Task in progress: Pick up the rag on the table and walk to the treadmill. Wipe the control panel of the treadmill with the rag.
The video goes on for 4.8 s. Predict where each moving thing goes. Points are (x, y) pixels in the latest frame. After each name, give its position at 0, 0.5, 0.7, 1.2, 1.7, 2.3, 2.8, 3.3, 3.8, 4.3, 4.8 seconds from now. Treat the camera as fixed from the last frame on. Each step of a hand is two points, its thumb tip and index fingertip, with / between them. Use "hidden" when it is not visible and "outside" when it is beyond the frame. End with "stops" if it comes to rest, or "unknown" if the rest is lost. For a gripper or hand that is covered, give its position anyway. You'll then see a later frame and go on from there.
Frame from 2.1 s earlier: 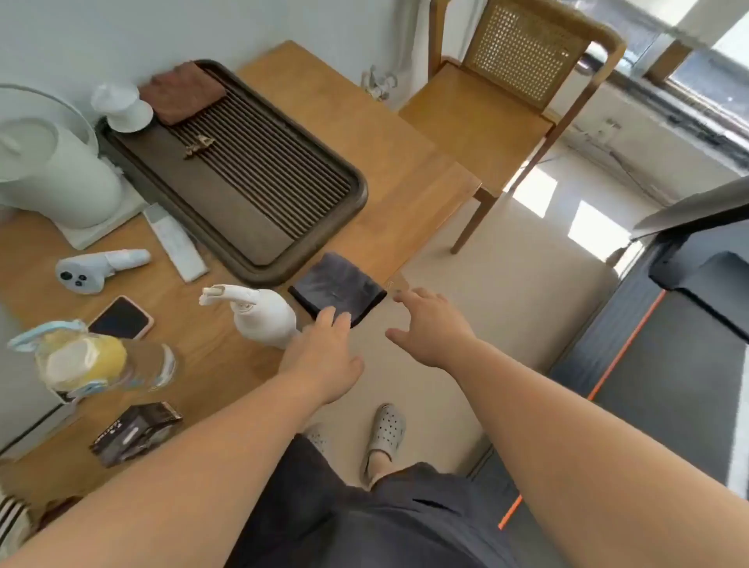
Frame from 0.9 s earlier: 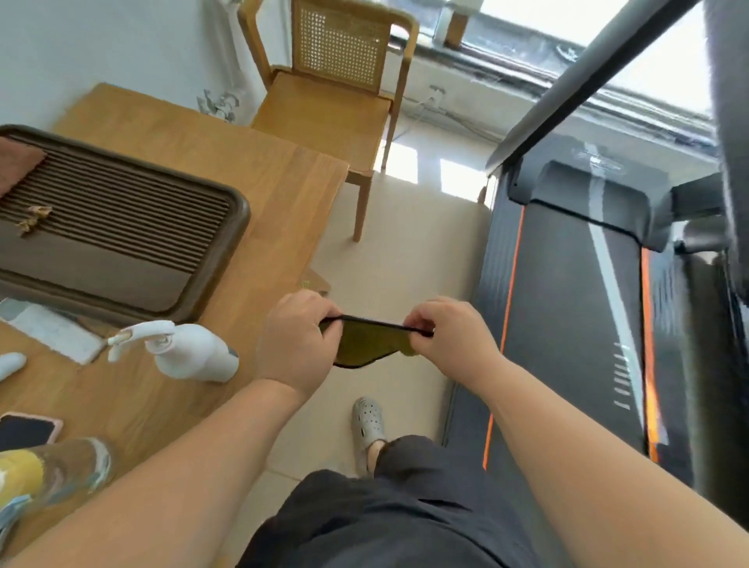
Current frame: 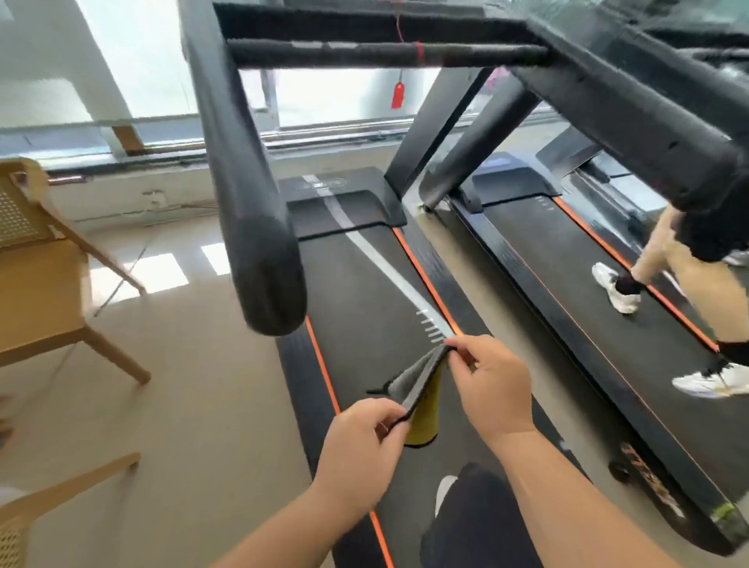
gray and yellow rag: (418, 392) (603, 125) (580, 45) outside outside outside outside outside outside outside outside
left hand: (406, 423)/(409, 423) (525, 172)/(542, 163) (493, 89)/(509, 76) (416, 1)/outside outside outside outside outside stops
right hand: (453, 355)/(443, 342) (585, 140)/(580, 125) (567, 70)/(565, 52) outside outside outside outside outside (336, 0)/outside (321, 22)/(293, 1) (303, 5)/outside

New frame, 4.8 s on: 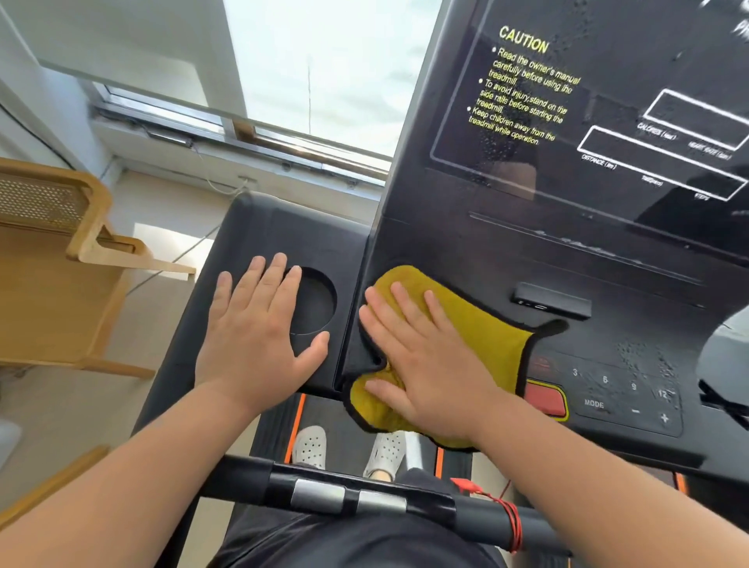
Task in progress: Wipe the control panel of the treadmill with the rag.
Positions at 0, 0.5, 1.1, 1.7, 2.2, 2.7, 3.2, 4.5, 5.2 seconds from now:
gray and yellow rag: (435, 357) (432, 350) (422, 354) (413, 342) (445, 351) (477, 375) (499, 384) (562, 415) (633, 427)
left hand: (320, 332)/(291, 274) (319, 332)/(292, 276) (320, 333)/(291, 280) (323, 332)/(282, 266) (307, 325)/(284, 269) (302, 323)/(286, 269) (299, 324)/(286, 271) (446, 379)/(426, 320) (512, 368)/(484, 317)
right hand: (367, 378)/(366, 309) (370, 355)/(360, 294) (359, 386)/(348, 320) (347, 350)/(346, 293) (379, 337)/(401, 274) (419, 353)/(462, 307) (450, 359)/(489, 316) (515, 428)/(531, 369) (587, 451)/(579, 385)

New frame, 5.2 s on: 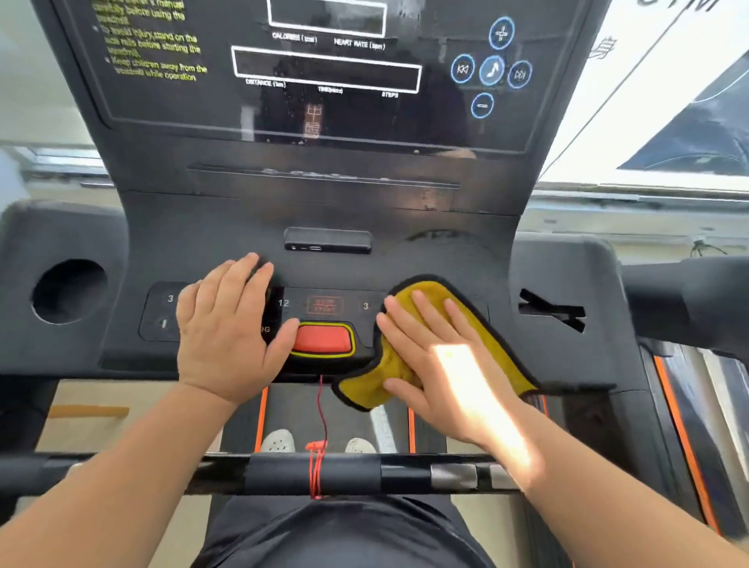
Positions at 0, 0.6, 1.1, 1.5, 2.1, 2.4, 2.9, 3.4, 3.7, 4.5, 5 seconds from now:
gray and yellow rag: (437, 348) (433, 334) (436, 317) (485, 336) (464, 350) (446, 317) (487, 327) (453, 339) (436, 324) (209, 327) (276, 331)
left hand: (288, 313)/(258, 269) (288, 314)/(261, 276) (288, 314)/(263, 281) (286, 312)/(264, 282) (280, 311)/(263, 284) (281, 310)/(261, 284) (281, 313)/(261, 285) (281, 316)/(264, 285) (245, 313)/(239, 281) (108, 335)/(108, 304) (79, 330)/(108, 304)
right hand: (388, 381)/(384, 319) (378, 356)/(379, 292) (377, 285)/(426, 226) (437, 330)/(468, 270) (405, 394)/(411, 310) (378, 302)/(420, 228) (426, 313)/(450, 250) (390, 362)/(408, 296) (389, 277)/(449, 231) (124, 345)/(160, 268) (203, 312)/(288, 263)

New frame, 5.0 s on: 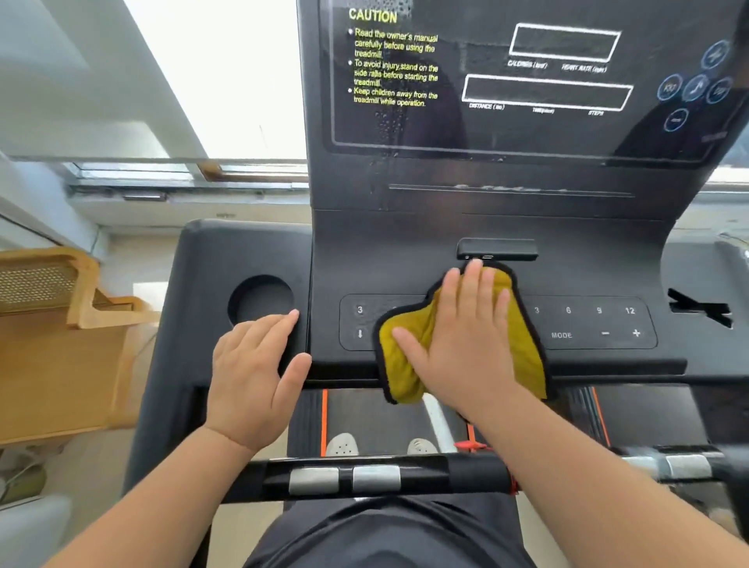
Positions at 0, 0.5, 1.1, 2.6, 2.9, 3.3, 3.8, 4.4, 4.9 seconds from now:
gray and yellow rag: (463, 337) (389, 359) (424, 159) (376, 332) (446, 317) (387, 328) (364, 320) (376, 330) (431, 332)
left hand: (300, 343)/(292, 318) (322, 342)/(314, 338) (301, 175)/(302, 165) (257, 335)/(262, 314) (265, 334)/(242, 296) (270, 334)/(235, 291) stops
right hand: (398, 322)/(457, 272) (408, 312)/(394, 286) (535, 177)/(530, 151) (312, 352)/(310, 299) (378, 310)/(403, 257) (326, 354)/(322, 297) (294, 331)/(305, 272) (307, 346)/(315, 287) (355, 341)/(385, 284)

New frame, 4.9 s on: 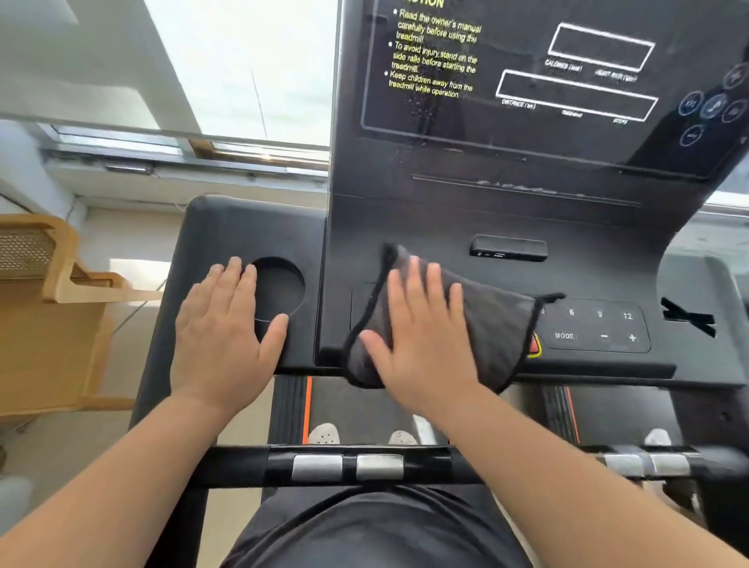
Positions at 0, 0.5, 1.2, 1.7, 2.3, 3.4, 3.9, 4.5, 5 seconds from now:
gray and yellow rag: (442, 326) (513, 334) (584, 337) (549, 354) (606, 330) (621, 306) (641, 320) (642, 308) (597, 294)
left hand: (278, 314)/(246, 270) (279, 312)/(249, 268) (393, 325)/(367, 277) (449, 312)/(418, 269) (458, 309)/(423, 267) stops
right hand: (366, 330)/(397, 275) (457, 317)/(501, 284) (536, 332)/(559, 285) (495, 381)/(494, 323) (554, 330)/(542, 280) (570, 282)/(600, 235) (589, 318)/(584, 266) (590, 292)/(616, 240) (538, 287)/(543, 232)

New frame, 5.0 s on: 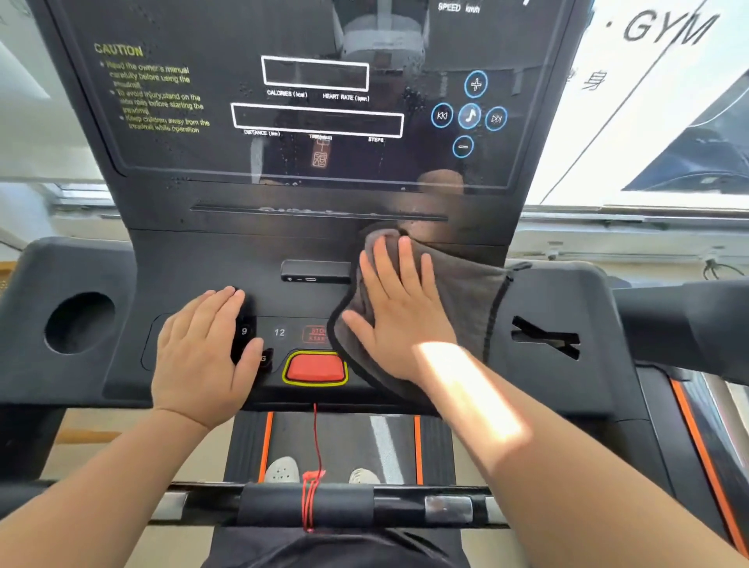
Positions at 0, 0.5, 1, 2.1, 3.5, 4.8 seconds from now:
gray and yellow rag: (421, 315) (448, 315) (447, 315) (474, 172) (502, 9) outside
left hand: (253, 337)/(235, 300) (261, 341)/(240, 301) (269, 343)/(251, 283) (314, 266)/(297, 201) (322, 209)/(309, 136) (323, 215)/(313, 137)
right hand: (348, 310)/(365, 252) (388, 281)/(437, 240) (396, 280)/(449, 240) (391, 194)/(395, 126) (388, 41)/outside outside

